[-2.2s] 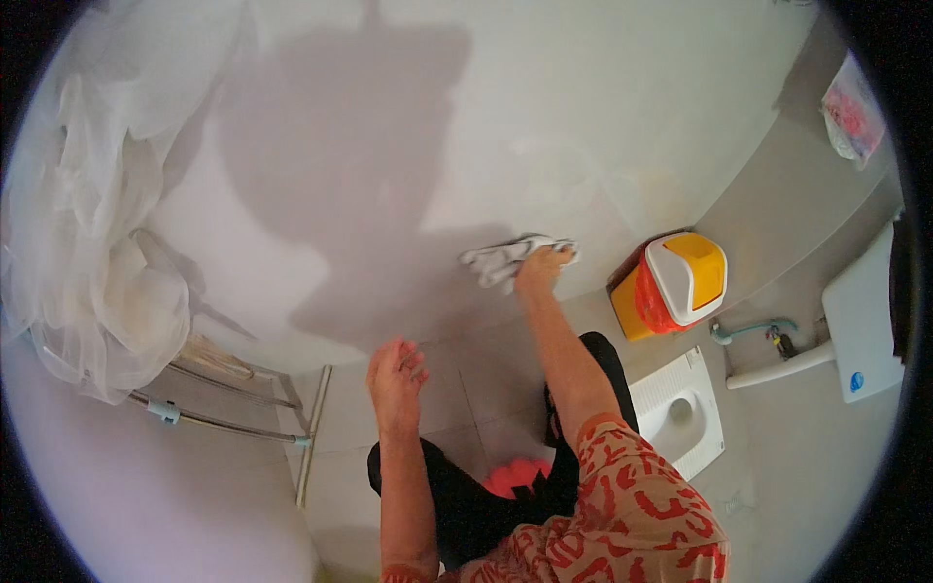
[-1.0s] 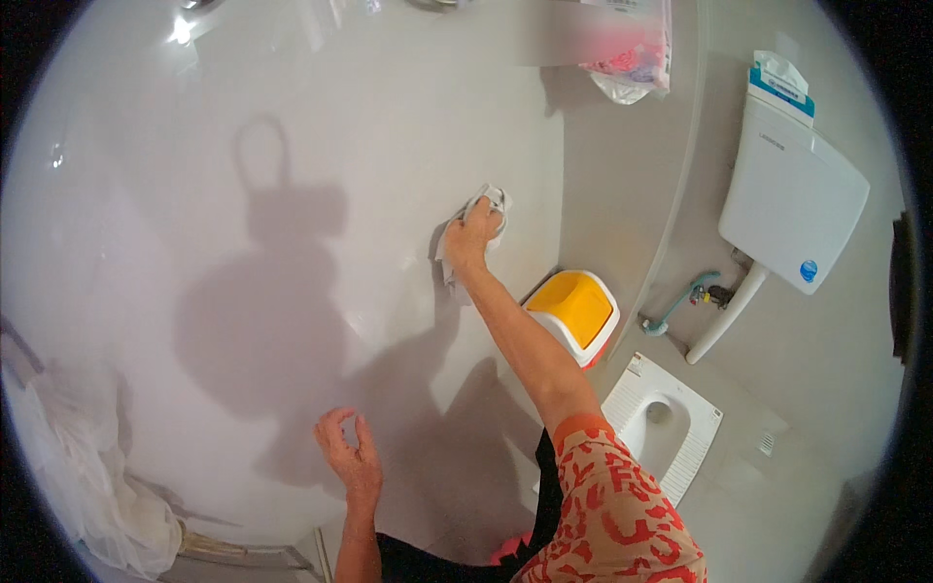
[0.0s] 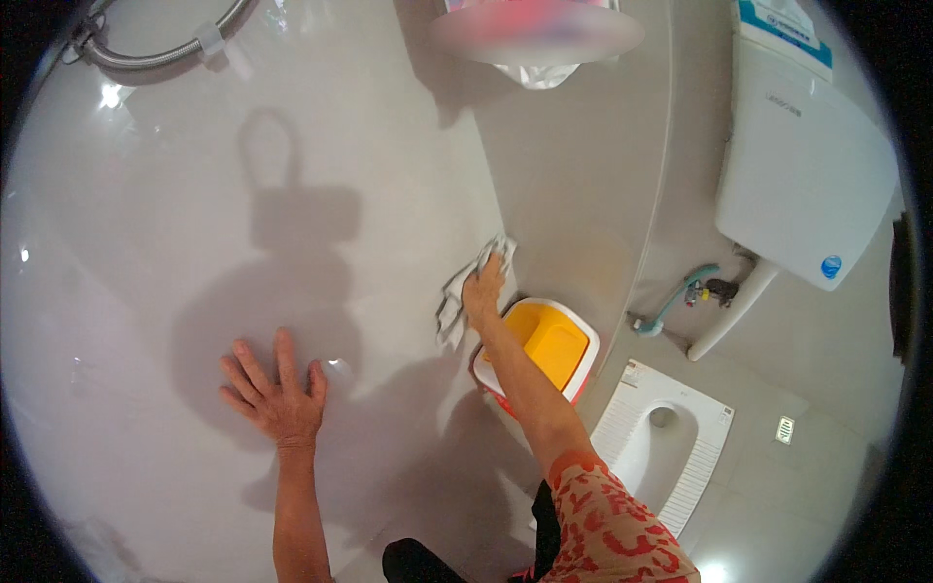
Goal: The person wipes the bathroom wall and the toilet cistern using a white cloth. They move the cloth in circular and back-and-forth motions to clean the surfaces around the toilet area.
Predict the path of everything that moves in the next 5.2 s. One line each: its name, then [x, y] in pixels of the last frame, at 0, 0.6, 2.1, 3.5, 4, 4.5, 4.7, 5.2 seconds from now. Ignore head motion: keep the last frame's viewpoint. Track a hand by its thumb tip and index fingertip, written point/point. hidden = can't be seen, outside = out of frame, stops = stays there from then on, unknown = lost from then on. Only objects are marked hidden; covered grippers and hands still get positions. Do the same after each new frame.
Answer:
white cloth: [472, 286] [619, 162] [594, 262] [654, 63] [657, 223] [660, 114] [651, 179] [644, 193]
left hand: [306, 363]/[280, 333] [304, 361]/[280, 334] [305, 365]/[278, 337] [287, 370]/[262, 344] [294, 364]/[268, 337] [291, 371]/[257, 346] unknown
right hand: [474, 276]/[495, 252] [583, 170]/[555, 141] [569, 290]/[555, 285] [643, 69]/[665, 48] [655, 200]/[663, 194] [663, 111]/[666, 99] [650, 177]/[658, 164] [636, 209]/[648, 187]

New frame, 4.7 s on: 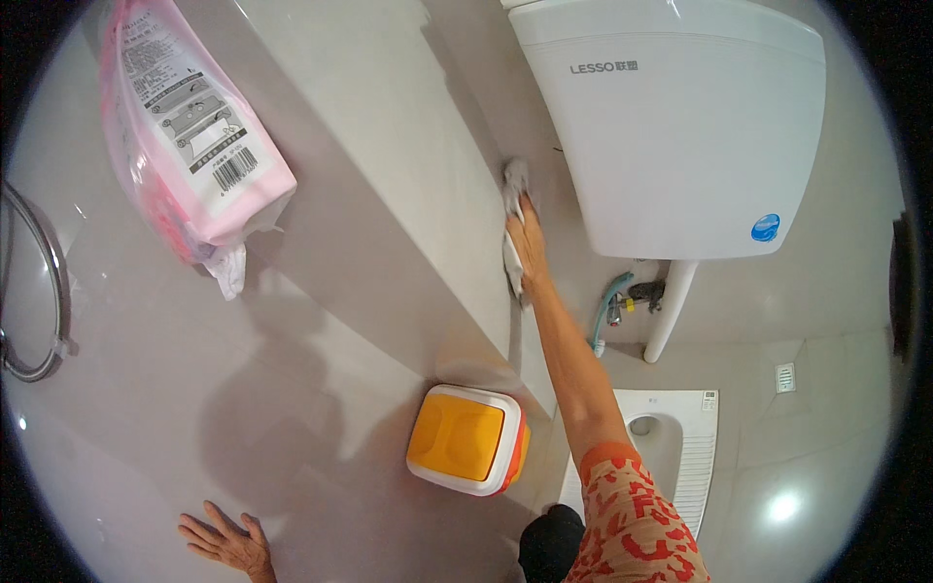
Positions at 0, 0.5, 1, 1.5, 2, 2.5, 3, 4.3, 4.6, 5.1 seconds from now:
white cloth: [515, 219] [485, 259] [502, 229] [550, 347] [516, 294] [381, 115] [477, 138] [412, 240] [446, 299] [517, 356]
right hand: [510, 219]/[521, 195] [478, 282]/[490, 247] [498, 237]/[507, 209] [543, 336]/[548, 330] [513, 306]/[522, 281] [372, 144]/[389, 80] [465, 114]/[470, 91] [403, 272]/[375, 254] [446, 326]/[420, 307] [508, 379]/[490, 369]

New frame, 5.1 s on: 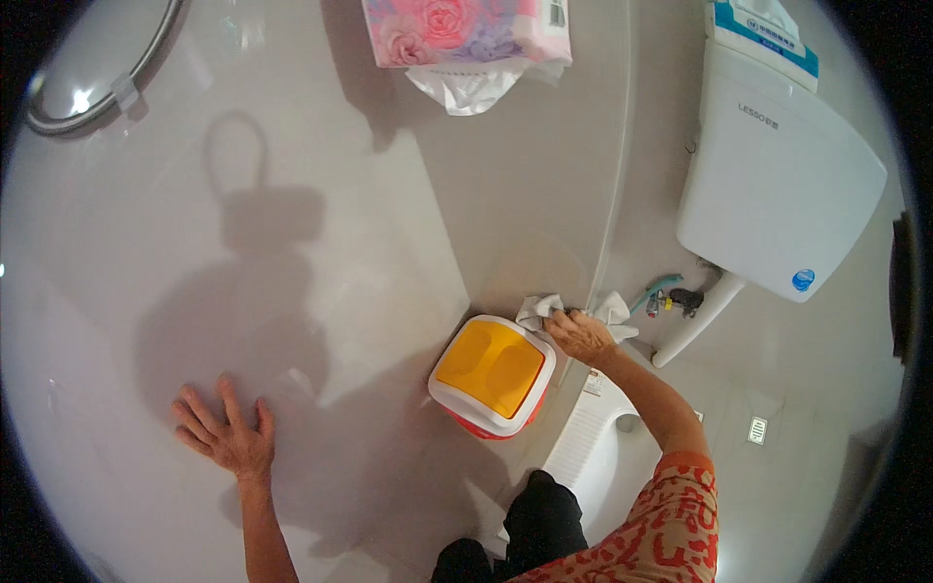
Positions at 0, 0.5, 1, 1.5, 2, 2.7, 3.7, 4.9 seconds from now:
white cloth: [571, 313] [479, 210] [513, 294] [606, 334] [600, 224] [579, 308] [612, 206] [619, 118]
right hand: [556, 332]/[543, 318] [487, 238]/[466, 217] [507, 306]/[496, 297] [581, 351]/[579, 347] [597, 228]/[616, 190] [584, 294]/[598, 277] [620, 193]/[627, 173] [607, 150]/[624, 111]

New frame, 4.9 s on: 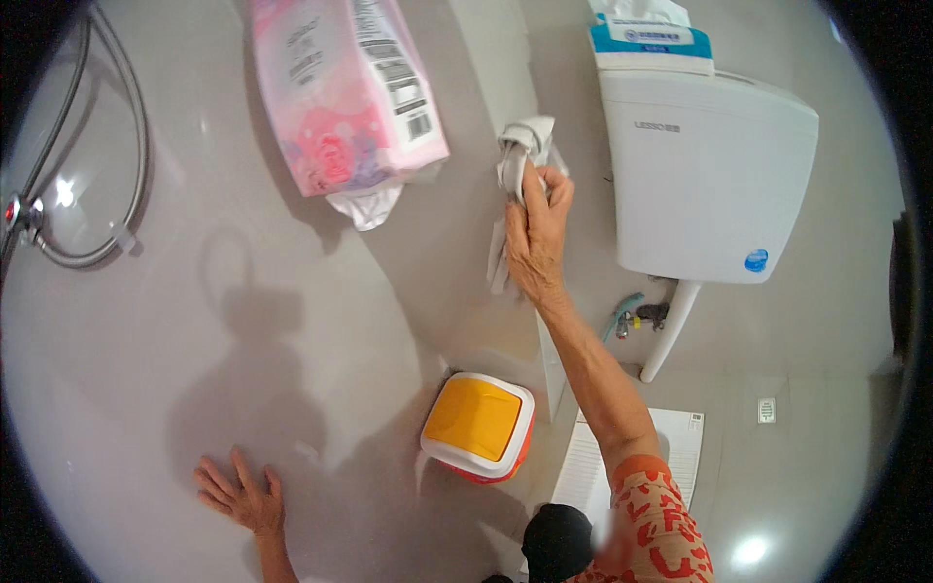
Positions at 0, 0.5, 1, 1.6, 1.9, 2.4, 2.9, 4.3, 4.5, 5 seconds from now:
white cloth: [520, 178] [486, 290] [409, 239] [564, 355] [601, 340] [548, 305] [547, 405] [510, 445] [507, 477] [501, 389]
left hand: [257, 469]/[231, 450] [264, 471]/[237, 453] [266, 470]/[239, 453] [264, 466]/[237, 448] [262, 462]/[236, 444] [258, 464]/[229, 447] [257, 464]/[226, 445] [480, 441]/[454, 418] stops
right hand: [517, 210]/[523, 171] [466, 311]/[449, 294] [418, 272]/[393, 250] [546, 372]/[538, 364] [605, 324]/[595, 304] [551, 305]/[557, 289] [549, 387]/[552, 386] [507, 462]/[505, 441] [511, 461]/[509, 438] [503, 402]/[505, 378]

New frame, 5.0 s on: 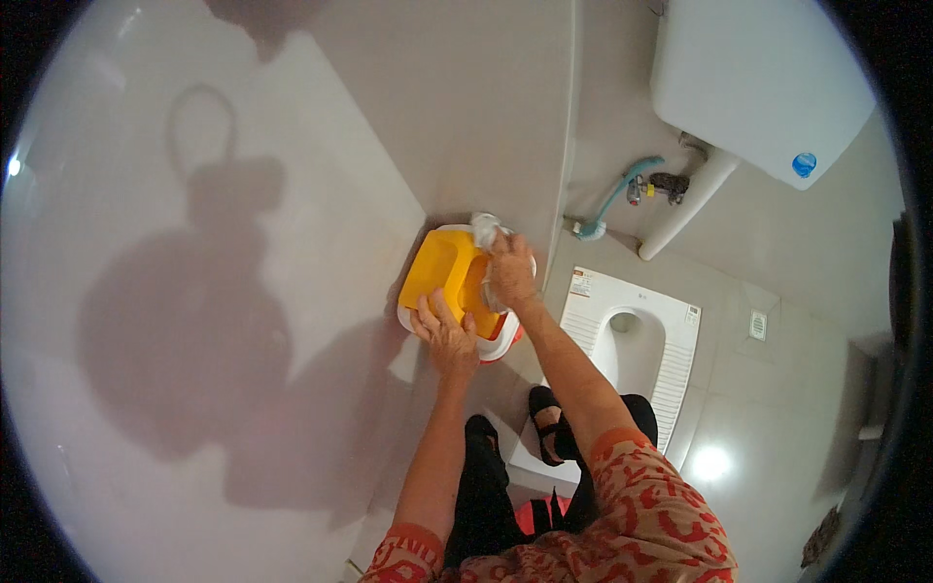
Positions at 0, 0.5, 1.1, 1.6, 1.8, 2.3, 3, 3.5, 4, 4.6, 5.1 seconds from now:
white cloth: [491, 248] [487, 266] [507, 293] [489, 326] [540, 335] [513, 323] [611, 349] [859, 173] [798, 64] outside [681, 81]
left hand: [471, 314]/[438, 290] [479, 315]/[437, 291] [476, 317]/[442, 286] [473, 304]/[437, 287] [475, 315]/[434, 289] [468, 318]/[433, 287] [475, 311]/[427, 285] [614, 324]/[596, 293] [627, 334]/[616, 307] [640, 340]/[632, 314] [629, 350]/[620, 329]
right hand: [493, 264]/[496, 234] [485, 254]/[476, 230] [502, 276]/[496, 254] [490, 360]/[474, 340] [537, 334]/[526, 319] [487, 350]/[496, 334] [622, 328]/[617, 319] unknown

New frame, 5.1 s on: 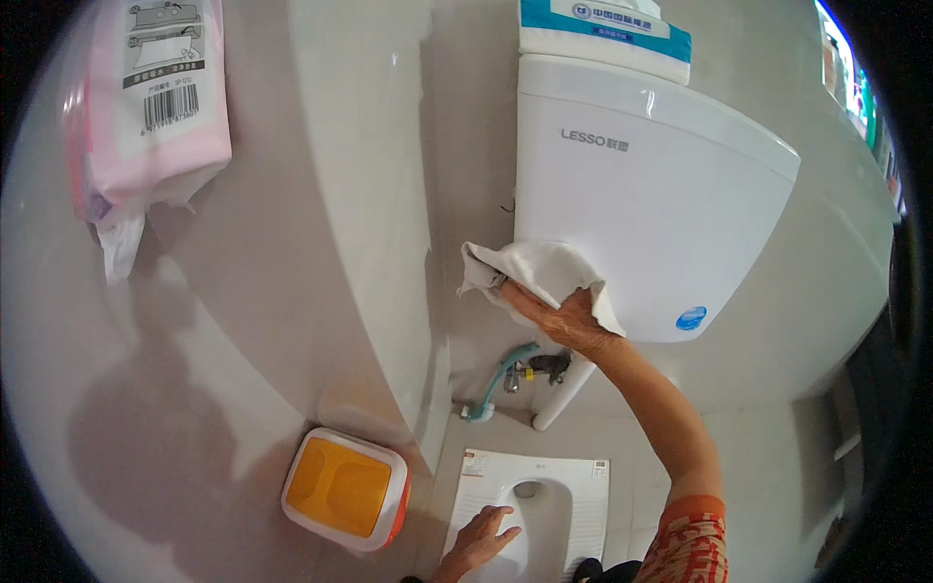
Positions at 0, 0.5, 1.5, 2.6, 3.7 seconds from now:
white cloth: [536, 277] [569, 243] [712, 194] [717, 208] [699, 205]
left hand: [518, 529]/[509, 511] [490, 504]/[478, 488] outside outside/[375, 578] [579, 356]/[552, 307]
right hand: [529, 294]/[524, 260] [574, 272]/[537, 259] [683, 203]/[687, 159] [683, 207]/[682, 174] [652, 206]/[656, 168]

